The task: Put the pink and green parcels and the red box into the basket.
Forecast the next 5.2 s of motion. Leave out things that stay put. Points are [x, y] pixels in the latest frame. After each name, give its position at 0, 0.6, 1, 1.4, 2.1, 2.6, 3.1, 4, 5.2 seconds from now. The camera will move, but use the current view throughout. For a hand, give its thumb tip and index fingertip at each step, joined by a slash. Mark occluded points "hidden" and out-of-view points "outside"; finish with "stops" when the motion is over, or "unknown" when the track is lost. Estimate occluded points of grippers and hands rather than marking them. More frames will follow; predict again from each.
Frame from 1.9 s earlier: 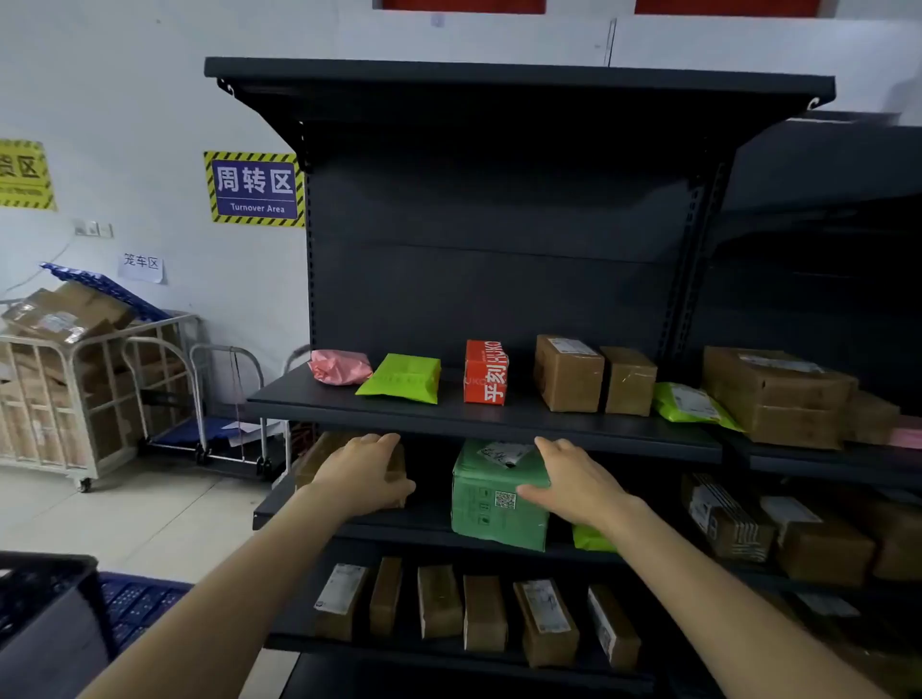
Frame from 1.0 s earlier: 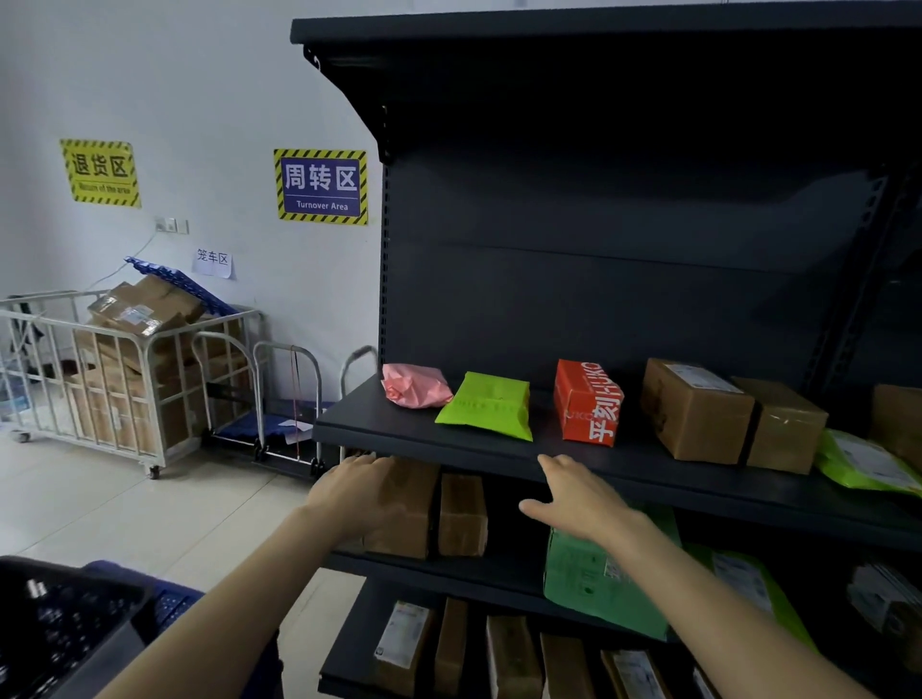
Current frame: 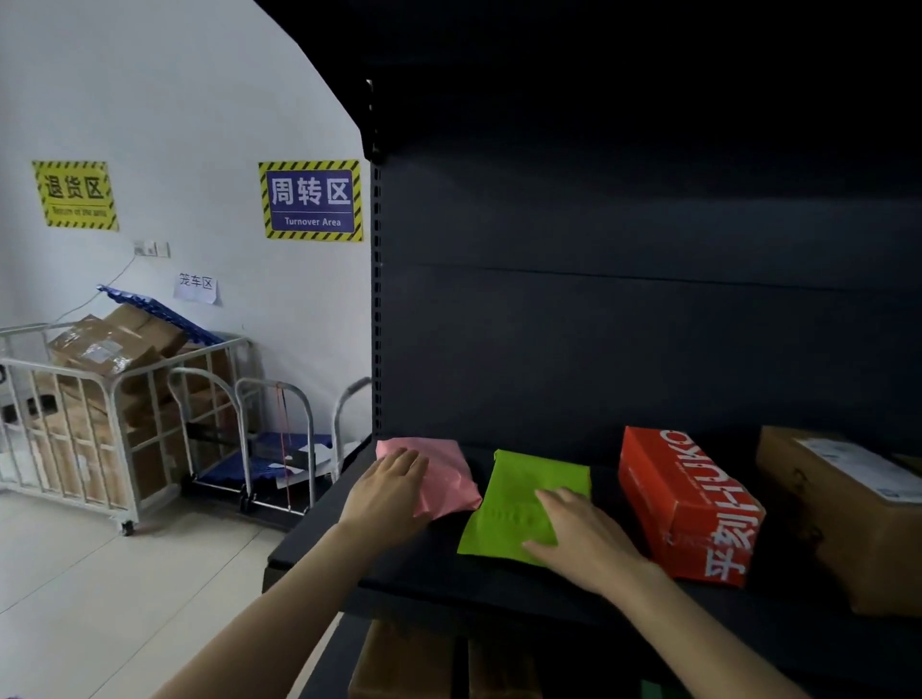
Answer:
pink parcel bag: [432, 474] [413, 454] [419, 444] [423, 461] [438, 472] [437, 471] [430, 469] [420, 477] [545, 499]
green parcel bag: [524, 504] [536, 481] [504, 450] [515, 465] [513, 465] [528, 467] [520, 480] stops
left hand: [433, 506]/[426, 444] [427, 477]/[442, 453] [391, 413]/[407, 439] [406, 471]/[409, 449] [433, 489]/[417, 451] [442, 498]/[419, 458] [431, 506]/[421, 464] [404, 461]/[399, 469] [530, 486]/[530, 488]
right hand: [517, 536]/[531, 477] [548, 501]/[528, 480] [546, 443]/[545, 468] [540, 482]/[545, 498] [543, 453]/[561, 435] [596, 448]/[587, 445] [580, 499]/[584, 474] [451, 486]/[455, 453] [644, 586]/[659, 509]

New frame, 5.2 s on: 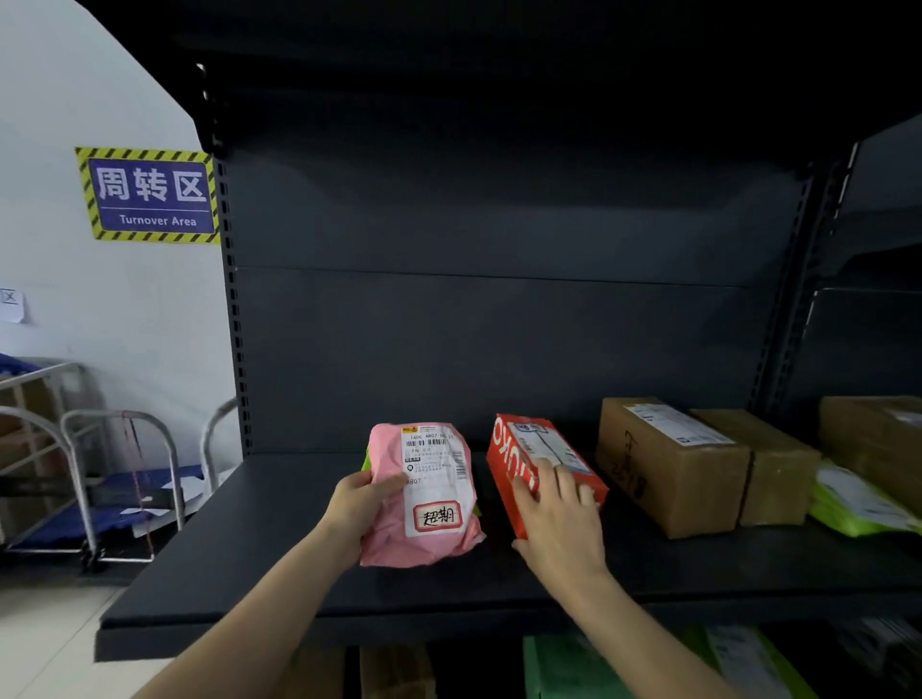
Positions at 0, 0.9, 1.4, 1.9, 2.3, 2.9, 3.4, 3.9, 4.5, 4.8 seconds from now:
pink parcel bag: [422, 491] [442, 494] [421, 482] [407, 495] [414, 494] [338, 487] [141, 574] outside hidden hidden
red box: [542, 464] [535, 485] [513, 471] [501, 500] [507, 494] [432, 463] [262, 521] outside hidden hidden
left hand: [407, 481]/[408, 483] [427, 483]/[425, 484] [412, 473]/[415, 464] [393, 484]/[398, 477] [403, 481]/[406, 478] [327, 475]/[334, 464] [128, 560]/[138, 533] outside unknown
right hand: [515, 554]/[524, 483] [562, 490]/[567, 477] [516, 502]/[539, 458] [504, 496]/[511, 474] [505, 481]/[510, 471] [450, 500]/[471, 445] [307, 542]/[329, 474] outside outside unknown

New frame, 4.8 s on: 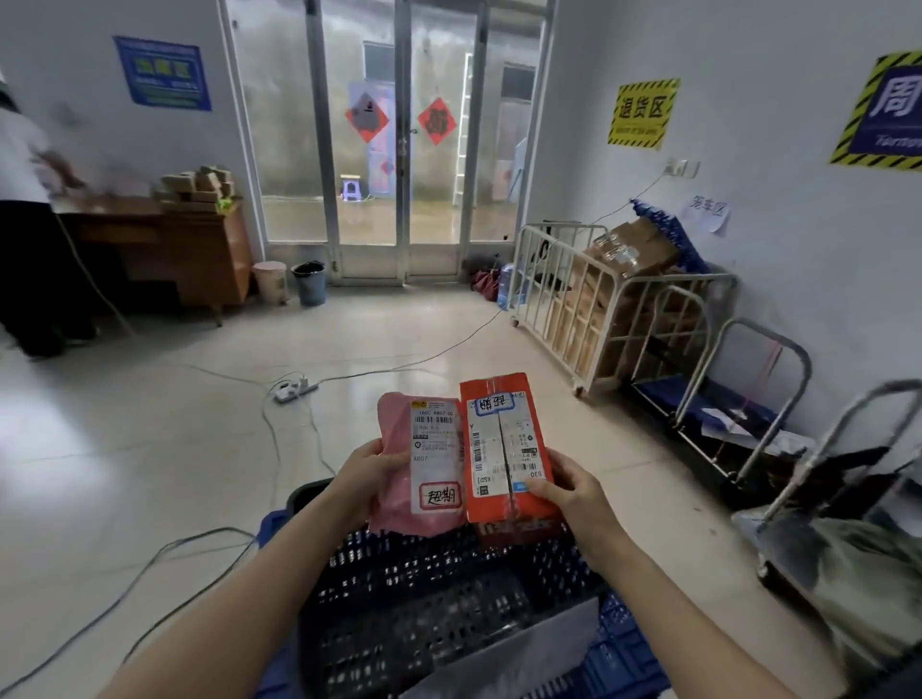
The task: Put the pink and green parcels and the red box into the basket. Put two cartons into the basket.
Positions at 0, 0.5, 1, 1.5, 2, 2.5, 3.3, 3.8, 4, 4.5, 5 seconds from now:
pink parcel bag: [421, 463] [372, 540] [360, 604] [356, 621] [344, 616] [354, 587] [358, 623] hidden hidden hidden hidden
red box: [507, 455] [439, 509] [416, 560] [419, 599] [397, 580] [405, 560] [416, 580] [416, 580] [416, 580] hidden hidden
left hand: [415, 456]/[416, 449] [373, 536]/[371, 530] [357, 590]/[354, 586] [348, 597]/[332, 609] [349, 605]/[338, 592] [370, 572]/[349, 551] [426, 535]/[420, 481] [609, 565]/[608, 506] [755, 640]/[746, 568] outside unknown
right hand: [522, 479]/[525, 448] [455, 525]/[455, 508] [428, 576]/[428, 562] [423, 590]/[419, 582] [405, 565]/[400, 557] [417, 551]/[422, 536] [511, 534]/[532, 492] [733, 609]/[764, 568] outside unknown

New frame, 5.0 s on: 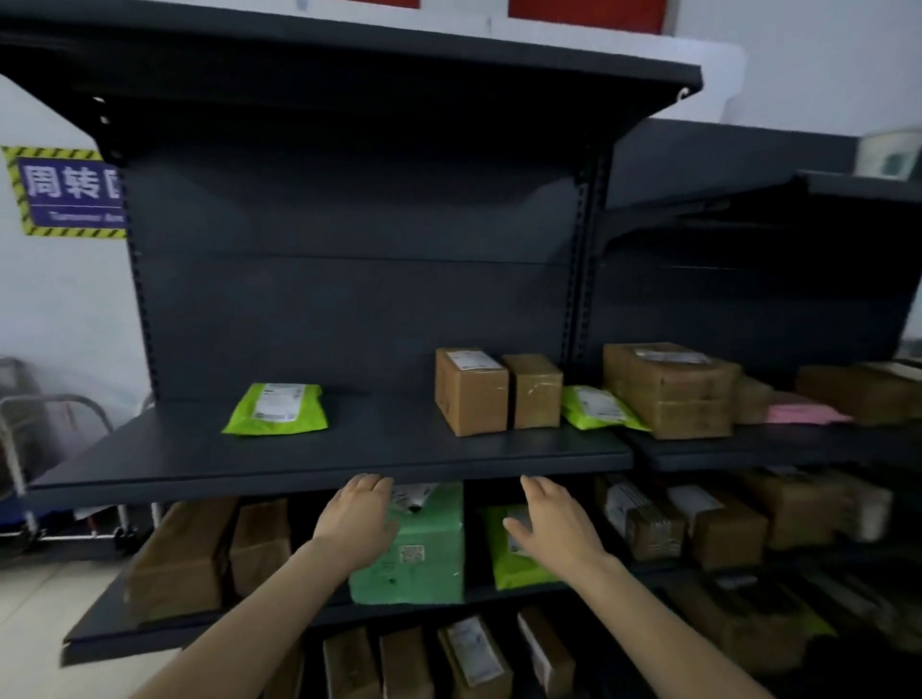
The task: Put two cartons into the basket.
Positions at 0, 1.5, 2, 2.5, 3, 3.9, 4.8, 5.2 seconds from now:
tall brown carton with white label: [471, 389] [497, 365] [518, 351] [526, 356] [512, 348] [559, 324] stops
brown carton with red-stamped label: [533, 389] [533, 383] [539, 373] [549, 369] [522, 399] [532, 393] [543, 390] [525, 390]
left hand: [399, 511]/[389, 468] [476, 369]/[464, 370] [491, 401]/[468, 366] [480, 392]/[465, 370] [461, 387]/[447, 374] [510, 392]/[513, 403] [546, 400]/[515, 390] [525, 384]/[489, 383]
right hand: [502, 511]/[521, 465] [519, 377]/[544, 362] [523, 408]/[560, 372] [538, 397]/[569, 363] [549, 384]/[544, 385] [551, 376]/[543, 385] [575, 410]/[561, 396] [583, 432]/[577, 420]

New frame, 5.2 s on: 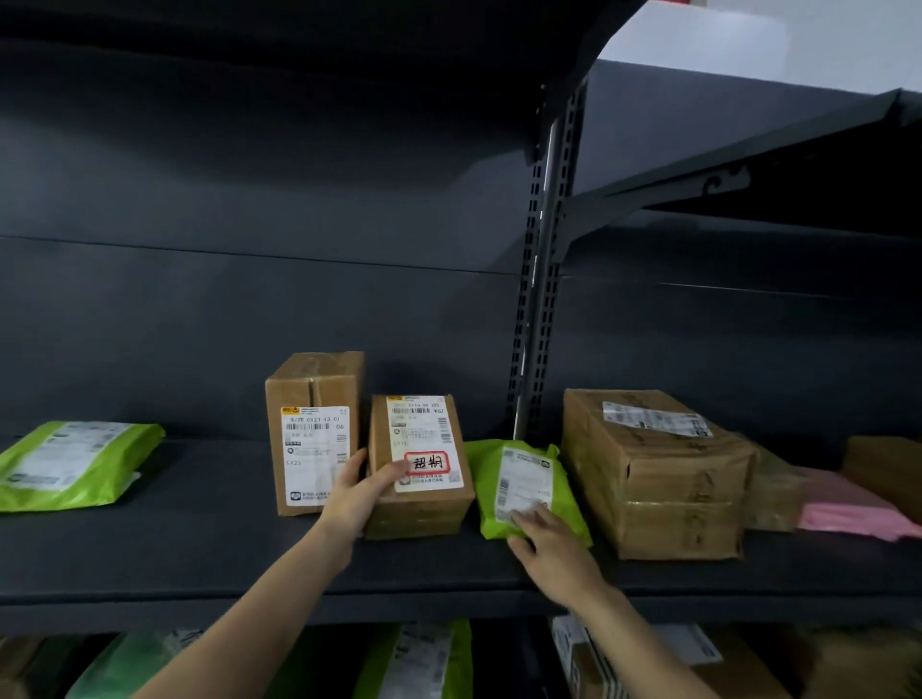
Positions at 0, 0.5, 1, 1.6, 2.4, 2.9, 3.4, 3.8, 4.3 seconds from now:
brown carton with red-stamped label: [418, 464] [384, 462] [386, 461] [381, 458] [378, 438] [486, 427] [542, 439] [558, 437] [512, 433]
green parcel bag: [523, 487] [483, 490] [476, 493] [483, 474] [474, 498] [472, 507] stops
large taped brown carton: [657, 470] [657, 470] [657, 470] [657, 470] [657, 470] [657, 470] [655, 472] [665, 447] [637, 451]
left hand: [406, 461]/[371, 446] [371, 463]/[343, 450] [373, 463]/[345, 450] [370, 467]/[342, 443] [359, 447]/[333, 421] [471, 435]/[448, 407] [540, 436]/[496, 424] [554, 445]/[528, 428] [505, 440]/[472, 420]
right hand: [505, 534]/[506, 506] [510, 491]/[524, 474] [523, 503]/[529, 492] [525, 475]/[524, 471] [522, 507]/[520, 483] [648, 460]/[648, 433] [703, 425]/[698, 435] [736, 470]/[738, 444] [703, 442]/[692, 438]

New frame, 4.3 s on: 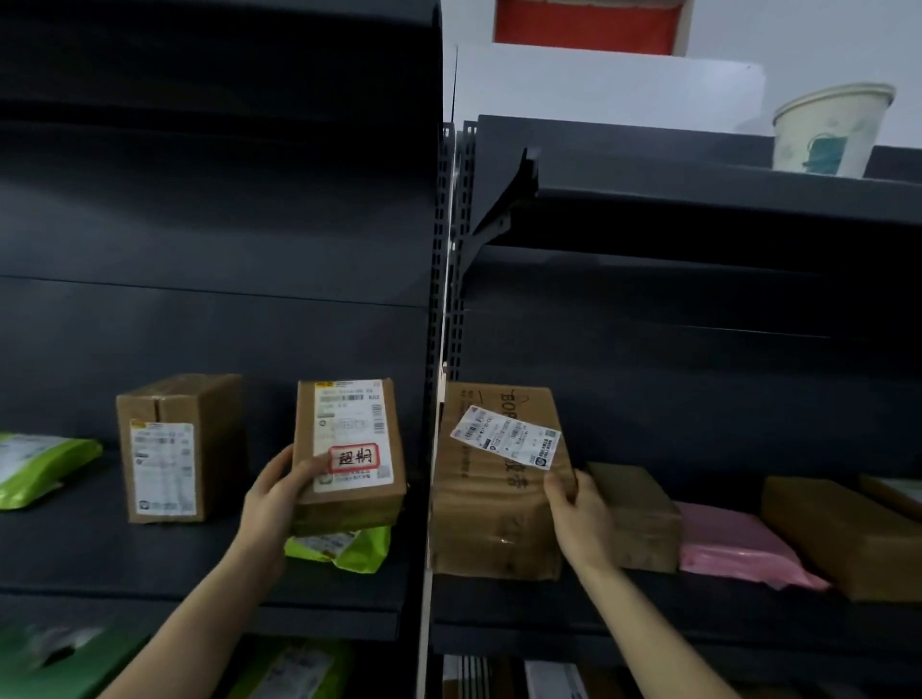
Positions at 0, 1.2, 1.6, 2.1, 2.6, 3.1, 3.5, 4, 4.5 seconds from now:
brown carton with red-stamped label: [350, 454] [627, 518] [692, 512] [723, 510] [694, 544] outside hidden hidden hidden
large taped brown carton: [500, 478] [486, 498] [486, 498] [486, 498] [486, 498] [486, 498] [486, 498] hidden hidden
small brown carton with red-stamped label: [638, 516] [742, 505] [789, 509] [791, 509] [782, 535] [524, 656] outside hidden hidden
left hand: [329, 458]/[320, 440] [626, 537]/[584, 508] [705, 522]/[637, 491] [739, 544]/[669, 489] [710, 593]/[639, 535] outside unknown
right hand: [552, 470]/[555, 467] [771, 514]/[763, 510] [828, 526]/[805, 514] [817, 553]/[793, 519] [801, 571]/[807, 540] outside/[559, 642] outside unknown

